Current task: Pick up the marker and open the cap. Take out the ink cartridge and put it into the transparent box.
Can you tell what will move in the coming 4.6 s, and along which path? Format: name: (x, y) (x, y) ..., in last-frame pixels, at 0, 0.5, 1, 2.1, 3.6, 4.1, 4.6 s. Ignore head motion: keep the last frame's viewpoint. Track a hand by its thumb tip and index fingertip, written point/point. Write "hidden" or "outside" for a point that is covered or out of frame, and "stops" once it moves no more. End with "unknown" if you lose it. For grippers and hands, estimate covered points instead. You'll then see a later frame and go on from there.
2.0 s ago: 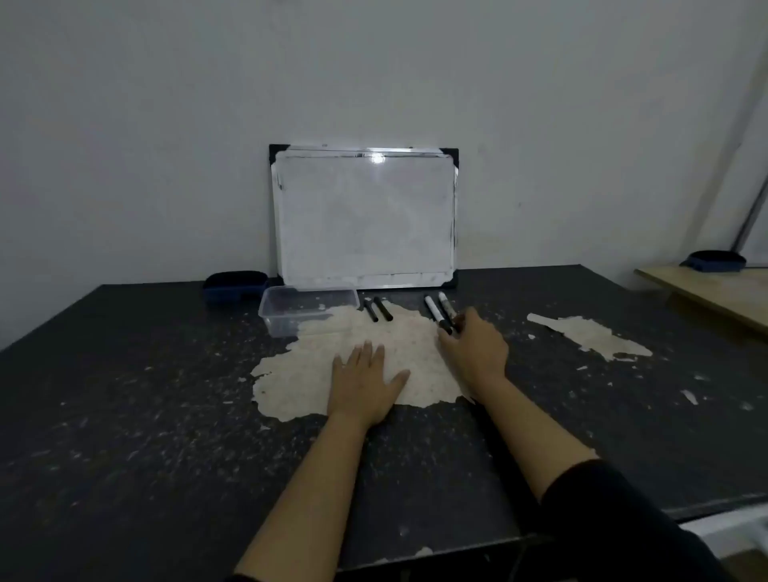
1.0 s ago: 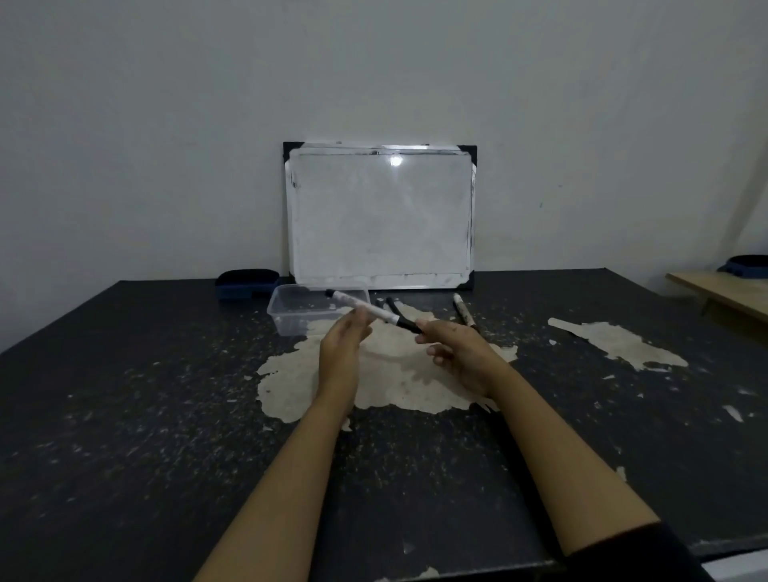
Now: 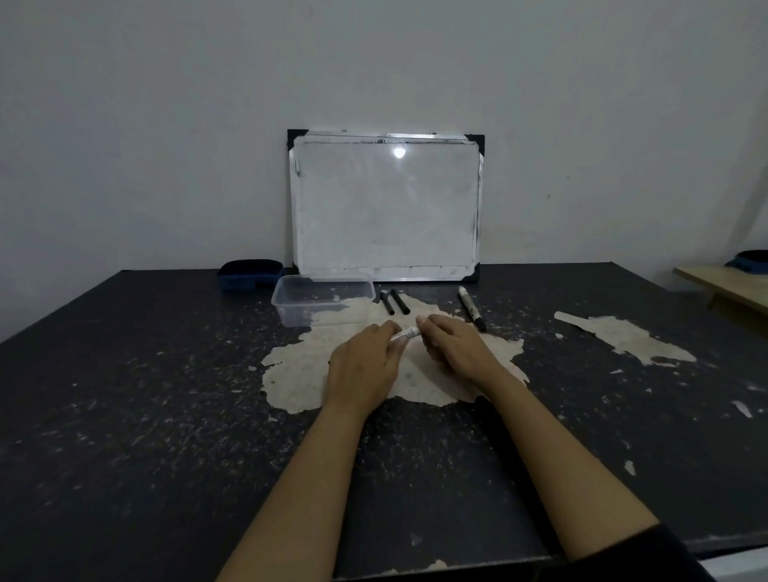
white marker with black cap: (402, 336) (400, 337) (395, 346) (377, 333) (455, 300) (435, 290) (405, 290)
black ink cartridge: hidden hidden hidden hidden (394, 327) (367, 301) (339, 269)
left hand: (404, 331)/(402, 330) (391, 330)/(396, 342) (390, 331)/(401, 354) (361, 306)/(378, 309) (383, 327)/(399, 337) (364, 322)/(379, 315) (339, 285)/(353, 283)
right hand: (419, 315)/(426, 343) (415, 316)/(419, 338) (410, 317)/(416, 336) (421, 347)/(429, 338) (473, 284)/(460, 290) (436, 302)/(432, 301) (410, 297)/(405, 299)

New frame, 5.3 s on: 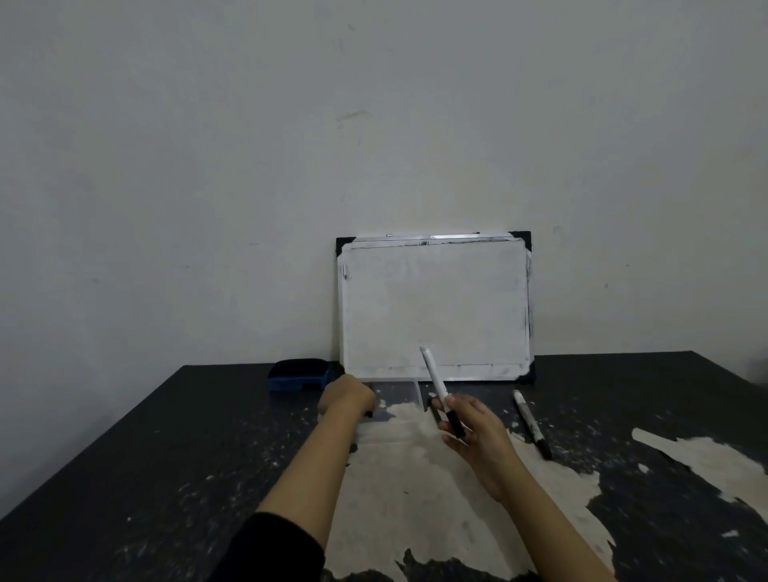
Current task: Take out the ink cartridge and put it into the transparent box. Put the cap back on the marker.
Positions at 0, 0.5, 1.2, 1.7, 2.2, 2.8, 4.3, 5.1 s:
white marker with black cap: (440, 390) (442, 390) (396, 389) (405, 406) (416, 417) (428, 444) (429, 463) (444, 443)
small black end cap: (495, 477) (495, 477) (495, 477) (495, 477) (495, 477) (495, 477) (461, 414) (462, 432)
black ink cartridge: (434, 412) (434, 412) (434, 411) (447, 383) (461, 403) hidden hidden hidden
left hand: (368, 411)/(356, 406) (385, 375)/(383, 388) (403, 385)/(413, 400) (417, 403)/(419, 399) (424, 416)/(424, 406) (435, 414)/(445, 412) (441, 429)/(467, 444) (445, 435)/(455, 454)
right hand: (445, 401)/(440, 400) (448, 402)/(446, 404) (439, 412)/(449, 417) (461, 397)/(469, 394) (481, 403)/(477, 403) (484, 399)/(477, 408) (471, 418)/(459, 402) (459, 429)/(459, 434)

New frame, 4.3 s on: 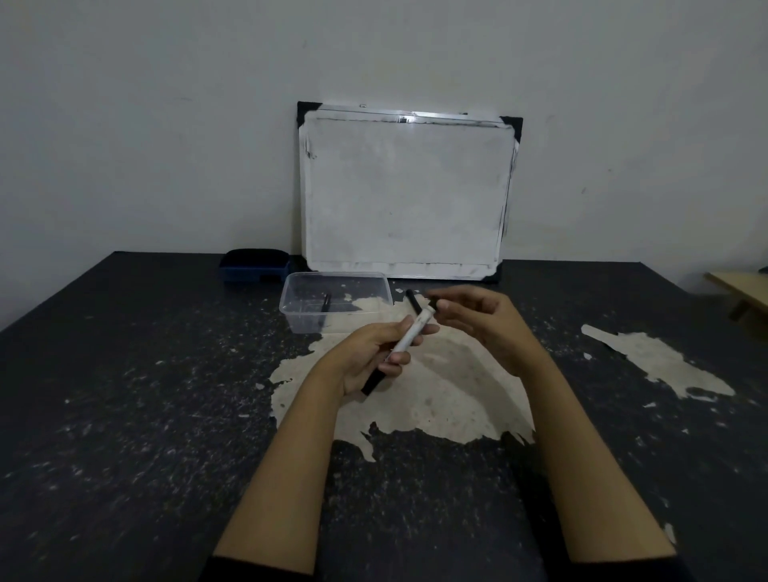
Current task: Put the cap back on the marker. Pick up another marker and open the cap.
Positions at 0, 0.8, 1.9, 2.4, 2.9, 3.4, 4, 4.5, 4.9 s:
white marker with black cap: (400, 348) (416, 329) (411, 330) (466, 341) (473, 308) (483, 315) (486, 313) (482, 307) (482, 307)
white marker with red label: (497, 306) (497, 306) (497, 306) (497, 306) (502, 308) (517, 307) (519, 305) (457, 287) (428, 316)
small black end cap: (433, 304) (431, 322) hidden hidden hidden hidden hidden hidden hidden
small white end cap: hidden hidden hidden hidden hidden hidden hidden (428, 258) (437, 309)
left hand: (412, 318)/(436, 332) (416, 324)/(423, 342) (416, 318)/(417, 348) (469, 336)/(476, 338) (481, 308)/(471, 315) (499, 312)/(476, 320) (497, 312)/(482, 312) (442, 265)/(450, 285) (413, 316)/(426, 336)
right hand: (444, 307)/(432, 293) (429, 320)/(428, 324) (423, 308)/(427, 338) (497, 291)/(493, 319) (496, 326)/(499, 330) (511, 326)/(509, 334) (514, 323)/(512, 327) (465, 303)/(461, 306) (450, 305)/(438, 319)

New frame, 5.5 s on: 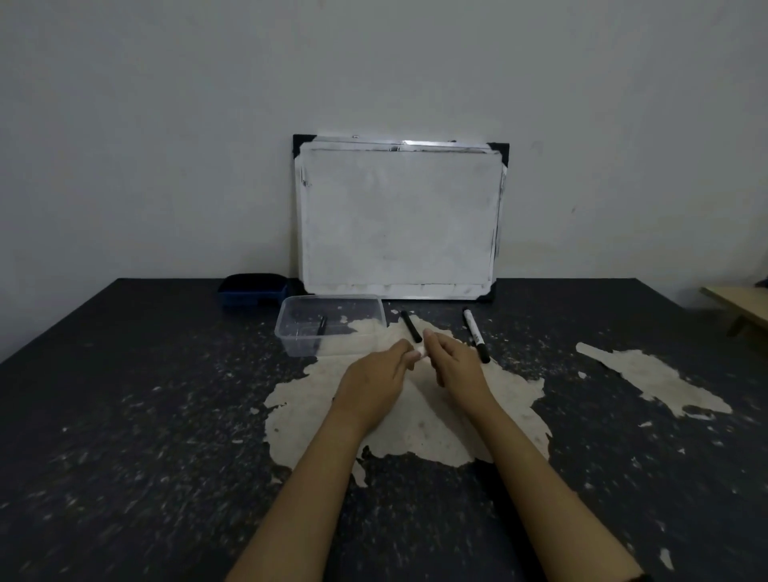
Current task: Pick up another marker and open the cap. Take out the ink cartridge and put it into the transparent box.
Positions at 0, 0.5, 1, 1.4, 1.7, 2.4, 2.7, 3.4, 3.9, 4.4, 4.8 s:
white marker with red label: (415, 353) (377, 383) (364, 379) (365, 378) (365, 379) (423, 321) (421, 336) (473, 307) (427, 311) stops
small white end cap: hidden hidden (420, 337) (415, 369) stops
black ink cartridge: hidden hidden hidden hidden hidden hidden (395, 372) (389, 336) (346, 296) (341, 303) hidden
left hand: (415, 349)/(410, 366) (400, 346)/(402, 373) (382, 340)/(387, 359) (371, 332)/(384, 350) (372, 333)/(387, 350) (392, 336)/(402, 336) (391, 355)/(415, 366) (374, 350)/(389, 348) (349, 321)/(360, 317) (354, 318)/(319, 312) (350, 333)/(321, 329)
right hand: (426, 331)/(428, 364) (414, 329)/(420, 358) (429, 330)/(431, 347) (404, 376)/(421, 371) (407, 369)/(421, 367) (424, 321)/(420, 313) (424, 323)/(421, 329) (483, 303)/(472, 305) (430, 322)/(427, 311) stops

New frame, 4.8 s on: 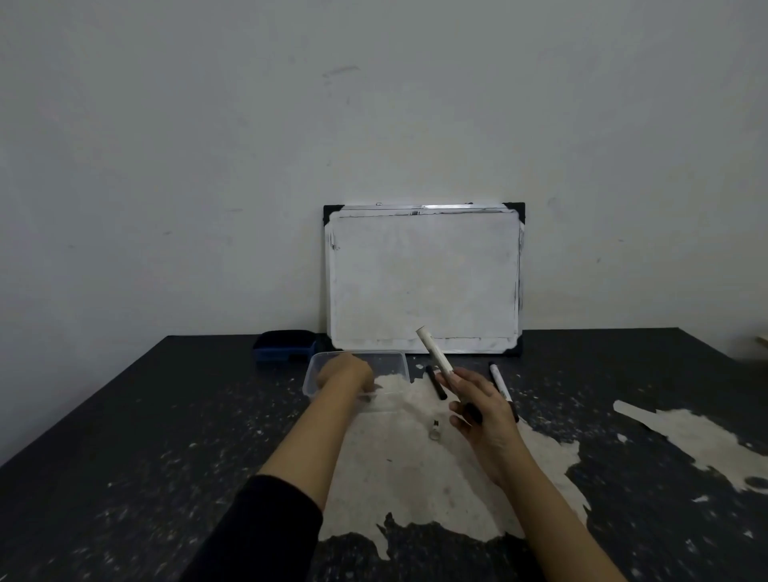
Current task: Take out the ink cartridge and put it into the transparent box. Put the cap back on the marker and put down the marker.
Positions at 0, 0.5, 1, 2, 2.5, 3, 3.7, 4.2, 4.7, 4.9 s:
white marker with red label: (448, 371) (442, 371) (401, 385) (413, 390) (417, 398) (410, 426) (397, 414) (410, 414) (398, 437) (400, 435)
small white end cap: (434, 431) (434, 431) (434, 431) (434, 431) (434, 431) (434, 431) (436, 428) (438, 384) (435, 393) (436, 396)
black ink cartridge: (436, 383) (436, 383) (436, 383) (458, 359) (455, 373) (444, 378) hidden hidden hidden hidden
left hand: (375, 390)/(347, 385) (388, 340)/(390, 355) (385, 361)/(393, 369) (410, 388)/(421, 390) (413, 394)/(420, 389) (420, 398)/(430, 397) (398, 384)/(411, 386) (410, 399)/(420, 396) (417, 407)/(429, 418) (417, 409)/(425, 411)
right hand: (450, 378)/(444, 370) (446, 379)/(443, 372) (440, 396)/(444, 392) (481, 370)/(485, 363) (478, 370)/(482, 358) (457, 376)/(447, 376) (427, 432)/(439, 420) (451, 383)/(446, 376) (442, 391)/(434, 382) (442, 395)/(436, 391)

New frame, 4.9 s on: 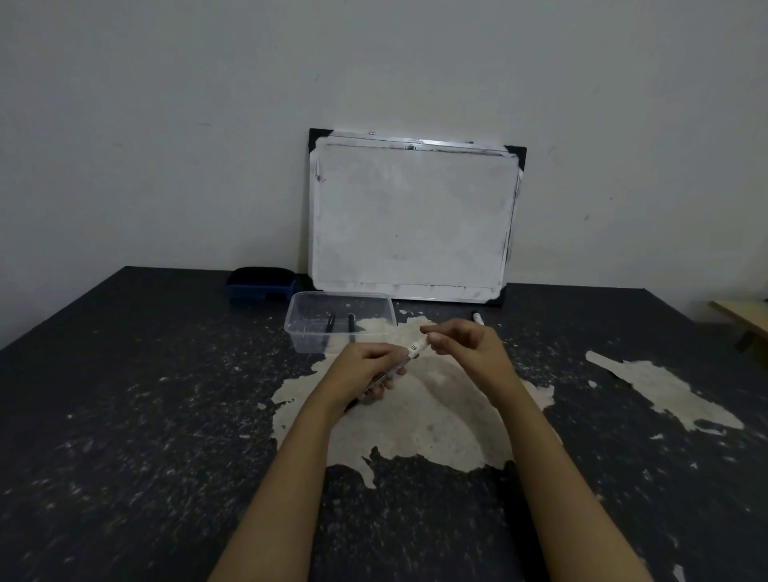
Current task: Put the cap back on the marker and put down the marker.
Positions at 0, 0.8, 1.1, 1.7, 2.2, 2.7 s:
white marker with black cap: (479, 319) (479, 319) (479, 319) (479, 319) (516, 325) (518, 326)
white marker with red label: (386, 374) (410, 349) (406, 355) (446, 359) (465, 333) (480, 336)
left hand: (406, 350)/(413, 352) (411, 335)/(422, 341) (410, 336)/(421, 342) (455, 361)/(456, 367) (475, 333)/(465, 343) (495, 329)/(482, 342)
right hand: (431, 338)/(426, 334) (442, 320)/(435, 313) (433, 324)/(431, 326) (504, 327)/(497, 327) (499, 350)/(497, 346) (511, 345)/(504, 344)

